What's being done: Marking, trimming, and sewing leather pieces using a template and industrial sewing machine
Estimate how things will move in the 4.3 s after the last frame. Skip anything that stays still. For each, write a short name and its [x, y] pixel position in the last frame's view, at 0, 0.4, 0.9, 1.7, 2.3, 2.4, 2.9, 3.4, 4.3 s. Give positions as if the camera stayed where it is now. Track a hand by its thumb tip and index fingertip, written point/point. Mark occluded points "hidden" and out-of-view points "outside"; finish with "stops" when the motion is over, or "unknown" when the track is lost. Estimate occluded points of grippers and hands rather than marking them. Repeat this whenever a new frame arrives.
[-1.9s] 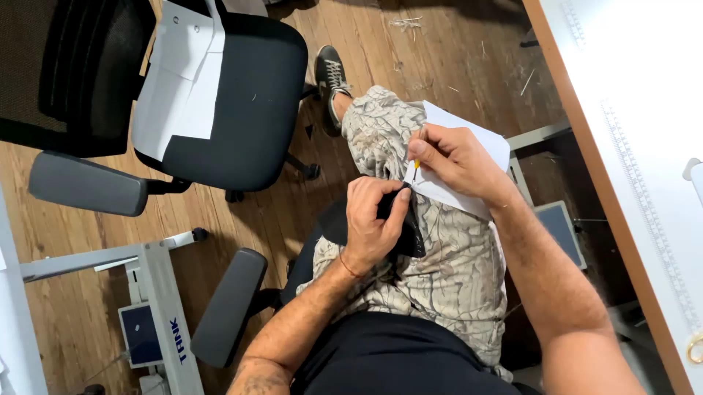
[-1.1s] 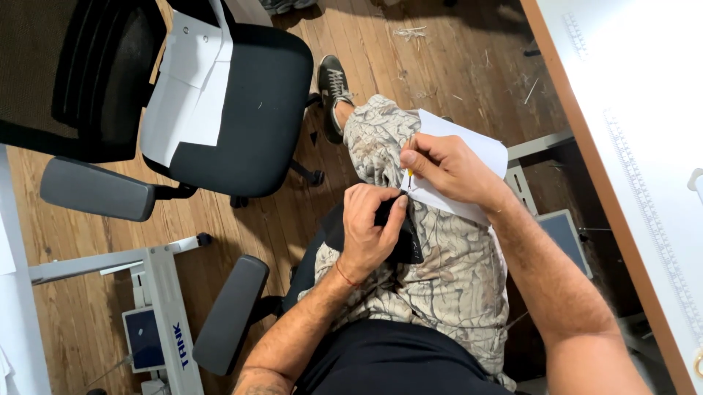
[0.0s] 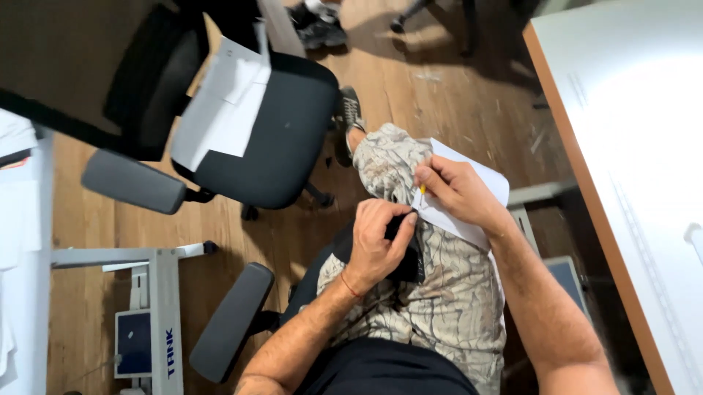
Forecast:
yellow seam ripper: [423, 188] [392, 182] [403, 180] [388, 188] [356, 216] [356, 222] [317, 307] [303, 319] [336, 271]
white fabric piece with eyelets: [468, 197] [432, 191] [407, 225] [395, 260] [379, 290] [371, 300] [329, 387] outside [364, 341]
black fabric piece: [404, 257] [379, 259] [359, 271] [329, 283] [318, 300] [311, 307] [264, 377] outside [266, 377]
left hand: [413, 216]/[408, 213] [384, 213]/[381, 214] [367, 219]/[367, 213] [352, 232]/[352, 232] [343, 247]/[348, 243] [339, 252]/[340, 249] [286, 329]/[293, 331] [262, 358]/[268, 356] [294, 348]/[305, 323]
right hand: [416, 170]/[419, 189] [383, 165]/[395, 183] [408, 163]/[401, 175] [392, 174]/[387, 179] [365, 190]/[353, 203] [365, 198]/[350, 210] [322, 275]/[313, 292] [302, 297]/[303, 307] [330, 246]/[334, 264]

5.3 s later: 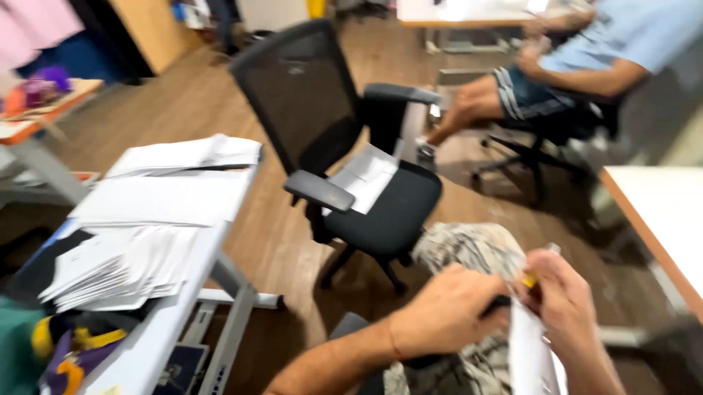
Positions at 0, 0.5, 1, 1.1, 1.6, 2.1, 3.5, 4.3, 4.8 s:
yellow seam ripper: [529, 281] [530, 318] [523, 316] [521, 317] [523, 320] [517, 327] [520, 324] [518, 339] [572, 308]
white fabric piece with eyelets: [532, 353] outside outside outside outside outside outside outside [551, 378]
black fabric piece: [483, 313] [494, 347] [486, 341] [485, 339] [488, 338] [491, 344] [468, 351] [467, 330] [494, 341]
left hand: [506, 314]/[497, 301] [506, 358]/[506, 336] [500, 348]/[497, 331] [499, 347]/[495, 328] [498, 348]/[494, 331] [504, 353]/[500, 335] [491, 357]/[493, 343] [495, 344]/[499, 336] [537, 373]/[520, 341]
right hand: [533, 264]/[525, 273] [545, 290]/[525, 305] [537, 291]/[517, 305] [531, 292]/[516, 304] [533, 297]/[519, 308] [514, 297]/[506, 317] [495, 325]/[501, 342] [504, 318]/[504, 337] [601, 291]/[555, 298]

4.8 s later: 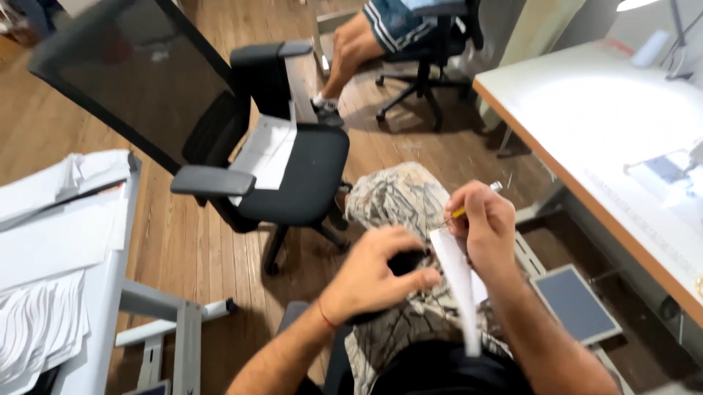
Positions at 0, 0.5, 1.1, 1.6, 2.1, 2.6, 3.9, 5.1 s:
yellow seam ripper: [460, 211] [480, 192] outside outside outside outside hidden hidden
white fabric piece with eyelets: [459, 276] [442, 261] [434, 260] [469, 264] [489, 273] [505, 273] [460, 215] [405, 266]
black fabric piece: [404, 266] [363, 316] [346, 313] [378, 300] [402, 277] [425, 255] [365, 218] [344, 261]
left hand: [442, 279]/[426, 256] [406, 255]/[388, 276] [381, 255]/[377, 260] [411, 259]/[395, 269] [434, 269]/[429, 264] [459, 256]/[432, 264] [337, 161]/[328, 145] [315, 194]/[312, 188]
right hand: [476, 188]/[447, 207] [462, 185]/[448, 167] [593, 224]/[619, 181] outside outside outside [480, 184]/[456, 158] [373, 170]/[368, 169]

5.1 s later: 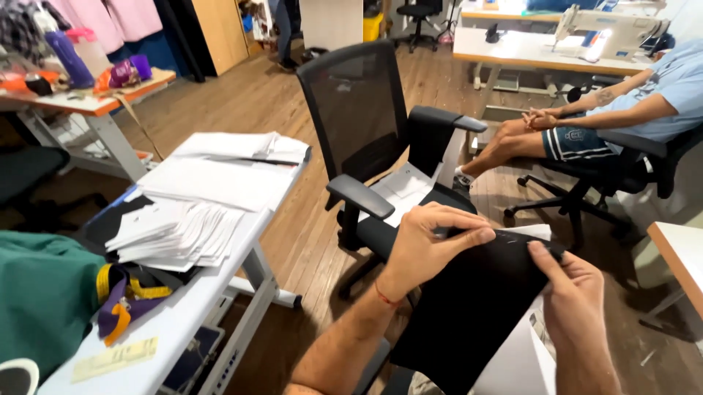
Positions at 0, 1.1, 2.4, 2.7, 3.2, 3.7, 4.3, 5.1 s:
white fabric piece with eyelets: [523, 351] [541, 314] [527, 327] [531, 326] [525, 331] [529, 336] [525, 340] [535, 338]
black fabric piece: [472, 307] [502, 280] [494, 294] [488, 289] [492, 301] [495, 300] [487, 309] [495, 291]
left hand: [494, 235]/[493, 228] [484, 207]/[516, 232] [516, 232]/[512, 231] [411, 193]/[416, 192] [533, 245]/[533, 240] [514, 229]/[511, 228] [530, 253]/[532, 244] [484, 237]/[484, 204]
right hand: [533, 245]/[524, 243] [586, 223]/[561, 216] [560, 244]/[531, 242] [566, 244]/[539, 240] [549, 253]/[518, 255] [554, 253]/[519, 258] [530, 261]/[506, 261] [557, 248]/[549, 253]

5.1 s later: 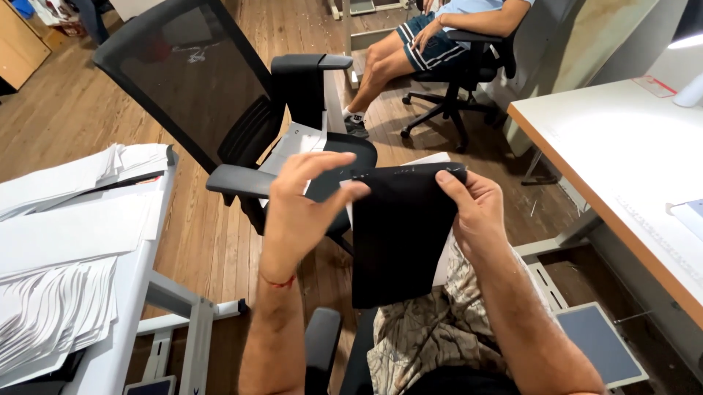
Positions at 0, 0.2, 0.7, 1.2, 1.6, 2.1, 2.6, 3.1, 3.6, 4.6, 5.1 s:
white fabric piece with eyelets: [445, 261] [450, 259] [466, 259] [468, 254] [458, 255] [454, 253] [437, 257] [418, 175] [412, 181] [410, 193] [411, 186]
black fabric piece: [400, 233] [407, 233] [425, 233] [423, 227] [415, 233] [408, 235] [388, 247] [385, 250] [379, 255] stops
left hand: [368, 191]/[354, 158] [384, 200]/[369, 152] [397, 175]/[398, 169] [348, 156]/[343, 153] [374, 178]/[368, 171] [256, 160]/[261, 164] [351, 194]/[347, 196] [317, 207]/[310, 197] [311, 199]/[301, 198] [303, 211]/[303, 222] [285, 217]/[282, 199]
right hand: [437, 170]/[432, 178] [449, 170]/[445, 176] [466, 174]/[465, 179] [470, 168]/[468, 172] [458, 174]/[459, 176] [452, 177]/[452, 178] [425, 189]/[425, 191] [420, 191]/[418, 190] [413, 200]/[411, 193] [414, 212]/[412, 216] [418, 204]/[415, 201]

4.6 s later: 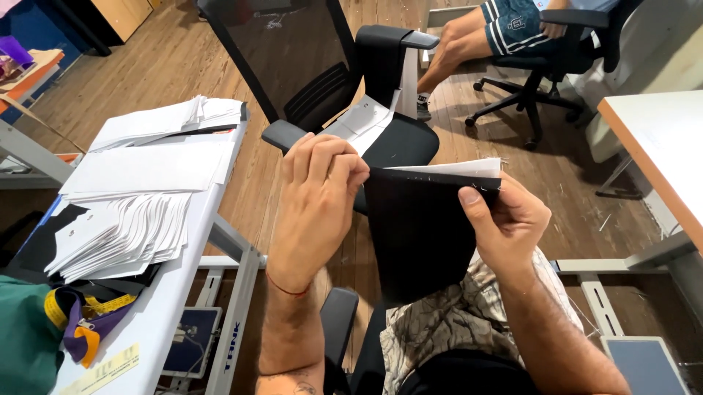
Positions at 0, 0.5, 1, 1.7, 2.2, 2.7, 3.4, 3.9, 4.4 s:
white fabric piece with eyelets: [467, 168] [469, 162] [460, 171] [457, 168] [456, 167] [455, 166] [494, 167] [543, 175] [548, 170]
black fabric piece: [423, 230] [423, 230] [422, 243] [419, 242] [419, 241] [418, 241] [456, 239] [489, 242] [491, 234]
left hand: [359, 166]/[358, 177] [344, 167]/[342, 152] [409, 177]/[408, 177] [408, 173]/[404, 179] [401, 172]/[397, 178] [409, 181]/[408, 175] [443, 171]/[437, 169] [517, 173]/[508, 174] [511, 174]/[498, 160]
right hand: [467, 187]/[464, 192] [473, 180]/[470, 178] [456, 189]/[452, 187] [454, 187]/[450, 186] [453, 186]/[449, 184] [451, 186]/[445, 179] [490, 186]/[482, 193] [534, 192]/[526, 181] [548, 187]/[541, 181]

